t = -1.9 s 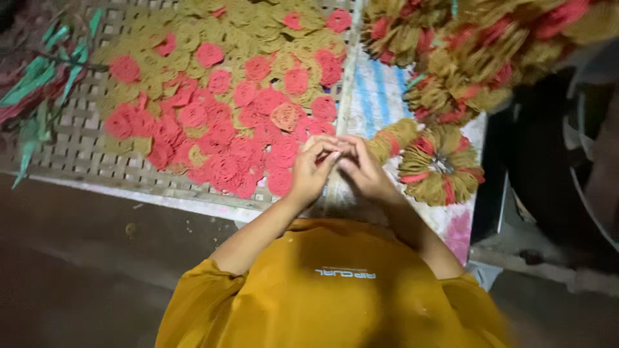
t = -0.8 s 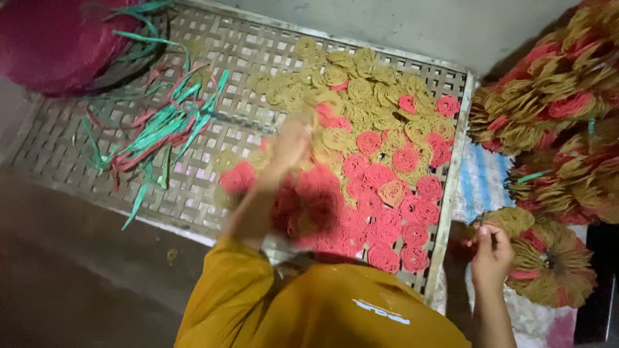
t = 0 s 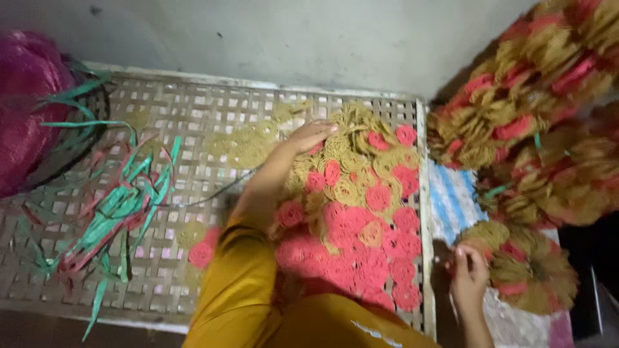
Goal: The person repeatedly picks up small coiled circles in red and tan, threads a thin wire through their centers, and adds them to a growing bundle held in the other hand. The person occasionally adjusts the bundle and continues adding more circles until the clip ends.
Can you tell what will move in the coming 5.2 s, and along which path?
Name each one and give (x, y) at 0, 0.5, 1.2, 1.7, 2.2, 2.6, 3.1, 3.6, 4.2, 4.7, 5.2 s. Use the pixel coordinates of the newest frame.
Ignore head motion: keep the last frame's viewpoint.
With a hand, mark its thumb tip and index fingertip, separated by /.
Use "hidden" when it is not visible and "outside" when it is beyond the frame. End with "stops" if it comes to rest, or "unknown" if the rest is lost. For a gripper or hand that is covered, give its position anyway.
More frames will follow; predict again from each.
wire strung with tan and red coils: (482, 239) (481, 247) (478, 262) (477, 261) (481, 265) (483, 267) (489, 269) (505, 276) (483, 265) stops
tan coiled circle: hidden hidden (350, 227) (378, 243) (419, 264) (426, 275) (425, 277) hidden hidden hidden hidden
tan coiled circle: hidden hidden hidden hidden hidden hidden hidden hidden (354, 220) (407, 258) (422, 269)
heap of tan and red coiled circles: (350, 174) (331, 209) (328, 225) stops
left hand: (341, 126)/(339, 120) (330, 200)/(336, 181) (342, 225)/(342, 210) (374, 248)/(373, 230) (417, 275)/(420, 251) (420, 281)/(430, 262) (419, 273)/(424, 265) (450, 285)/(451, 282) (348, 231)/(349, 222) (402, 264)/(403, 246) (412, 271)/(426, 260)
right hand: (458, 247)/(453, 247) (443, 248)/(438, 250) (418, 267)/(416, 263) (415, 268)/(415, 267) (428, 272)/(431, 275) (429, 275)/(435, 278) (436, 280)/(438, 277) (455, 286)/(458, 271) (431, 270)/(429, 267) (425, 270)/(430, 271) (426, 271)/(431, 273)

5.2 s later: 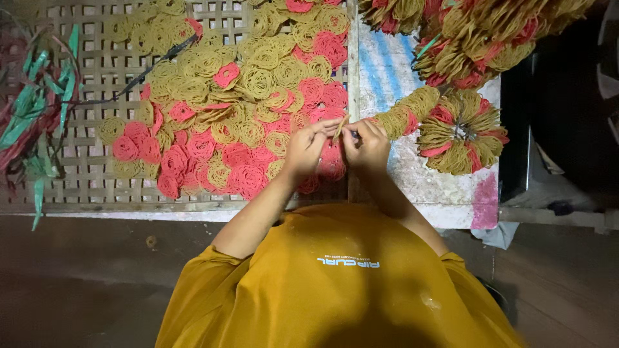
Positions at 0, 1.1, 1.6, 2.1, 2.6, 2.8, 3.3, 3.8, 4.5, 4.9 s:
tan coiled circle: (339, 129) (361, 134) hidden hidden hidden hidden hidden hidden hidden hidden
tan coiled circle: hidden hidden (321, 119) (336, 120) (343, 120) (343, 119) (356, 126) (357, 130) hidden hidden
tan coiled circle: hidden hidden hidden hidden hidden hidden hidden (320, 70) (320, 99) (342, 115)
left hand: (328, 131)/(342, 119) (259, 91)/(270, 69) (310, 118)/(324, 107) (329, 123)/(333, 101) (337, 130)/(345, 112) (335, 129)/(345, 113) (344, 130)/(352, 120) (327, 86)/(332, 67) (310, 101)/(307, 98) (338, 126)/(335, 120)
right hand: (344, 130)/(349, 132) (366, 123)/(363, 118) (341, 127)/(343, 124) (343, 129)/(348, 131) (345, 130)/(349, 130) (345, 128)/(349, 128) (353, 128)/(356, 124) (362, 123)/(359, 118) (347, 119)/(349, 118) (349, 121)/(352, 121)

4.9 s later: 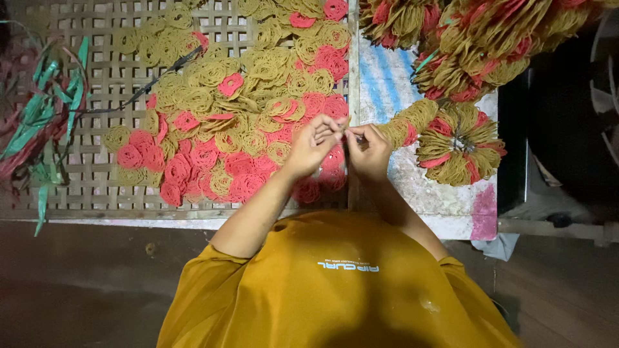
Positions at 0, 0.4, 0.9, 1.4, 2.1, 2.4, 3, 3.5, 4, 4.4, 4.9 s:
tan coiled circle: (342, 126) (360, 140) hidden hidden hidden hidden hidden hidden hidden hidden hidden
tan coiled circle: hidden hidden hidden hidden (297, 103) (326, 122) (358, 142) (353, 144) hidden hidden hidden
tan coiled circle: hidden hidden hidden hidden hidden hidden hidden hidden (324, 112) (331, 116) (346, 145)
left hand: (338, 136)/(335, 131) (351, 133)/(359, 128) (354, 124)/(358, 118) (266, 107)/(277, 95) (284, 109)/(288, 99) (316, 125)/(319, 114) (347, 134)/(354, 126) (299, 89)/(297, 58) (318, 109)/(323, 96) (324, 113)/(331, 99) (337, 158)/(339, 135)
right hand: (349, 132)/(352, 131) (372, 138)/(376, 122) (360, 134)/(364, 125) (354, 135)/(352, 133) (338, 137)/(339, 136) (339, 136)/(342, 138) (375, 137)/(376, 124) (359, 137)/(357, 133) (345, 133)/(347, 132) (347, 134)/(349, 135) (361, 133)/(362, 134)

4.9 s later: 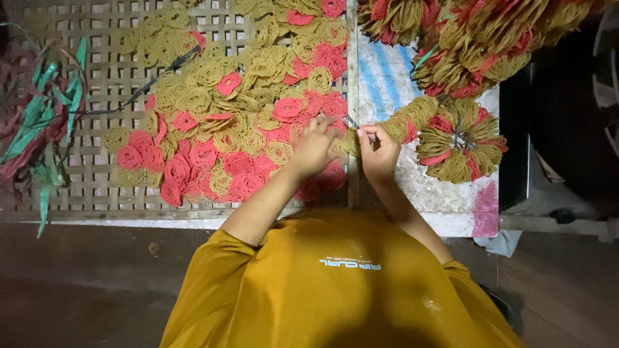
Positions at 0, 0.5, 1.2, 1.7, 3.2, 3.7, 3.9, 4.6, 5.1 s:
tan coiled circle: hidden (321, 128) (332, 130) (358, 141) hidden hidden hidden hidden hidden
tan coiled circle: hidden hidden hidden hidden (324, 110) (346, 131) (358, 134) (346, 143) hidden
left hand: (337, 156)/(339, 133) (311, 124)/(320, 113) (325, 128)/(335, 112) (347, 129)/(354, 117) (317, 111)/(327, 106) (338, 133)/(350, 122) (342, 129)/(352, 120) (302, 94)/(300, 85) (313, 115)/(318, 109)
right hand: (361, 131)/(362, 132) (342, 142)/(346, 141) (341, 141)/(347, 143) (375, 139)/(378, 123) (342, 130)/(343, 130) (347, 133)/(348, 133) (365, 136)/(370, 121) (349, 129)/(344, 126) (345, 131)/(345, 130)

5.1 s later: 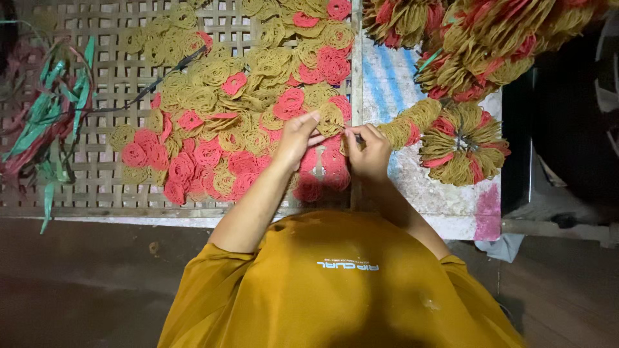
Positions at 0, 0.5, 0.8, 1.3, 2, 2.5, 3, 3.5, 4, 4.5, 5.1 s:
tan coiled circle: (328, 119) (333, 122) (331, 126) (340, 132) (359, 144) (352, 147) hidden hidden hidden hidden hidden
red coiled circle: hidden hidden hidden hidden hidden hidden (331, 125) (331, 135) (334, 138) (345, 133) (352, 151)
left hand: (317, 116)/(322, 110) (326, 119)/(332, 110) (322, 120)/(329, 112) (332, 129)/(342, 119) (346, 124)/(353, 105) (331, 110)/(323, 102) (319, 115)/(325, 125) (323, 115)/(318, 136) (330, 120)/(324, 136) (339, 135)/(341, 130) (358, 133)/(358, 128)
right hand: (348, 132)/(349, 130) (347, 133)/(351, 133) (349, 135)/(352, 134) (345, 137)/(348, 134) (370, 133)/(367, 129) (357, 132)/(356, 130) (347, 135)/(349, 133) (344, 142)/(346, 139) (341, 143)/(343, 141) (351, 137)/(353, 136) (363, 140)/(367, 131)

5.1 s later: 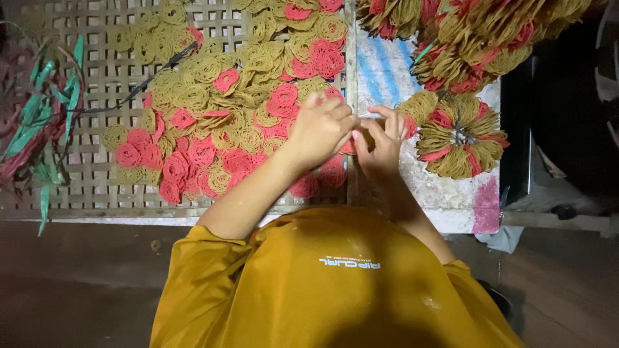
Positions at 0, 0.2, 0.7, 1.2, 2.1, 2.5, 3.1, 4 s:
wire strung with tan and red coils: (404, 118) (403, 119) (402, 120) (400, 120) (400, 119) (404, 119) (393, 120) (392, 127)
red coiled circle: (333, 97) (333, 97) (333, 97) (326, 119) (340, 131) (351, 139) (338, 139) (324, 132)
left hand: (353, 126)/(353, 122) (345, 117)/(354, 107) (330, 103)/(337, 82) (320, 116)/(320, 109) (335, 126)/(342, 122) (344, 135)/(350, 124) (263, 54)/(269, 44) (297, 113)/(308, 106)
right hand: (359, 134)/(363, 124) (357, 129)/(356, 126) (360, 123)/(357, 121) (346, 124)/(348, 123) (347, 130)/(349, 129) (371, 135)/(371, 122) (352, 130)/(350, 128) (330, 134)/(335, 136)

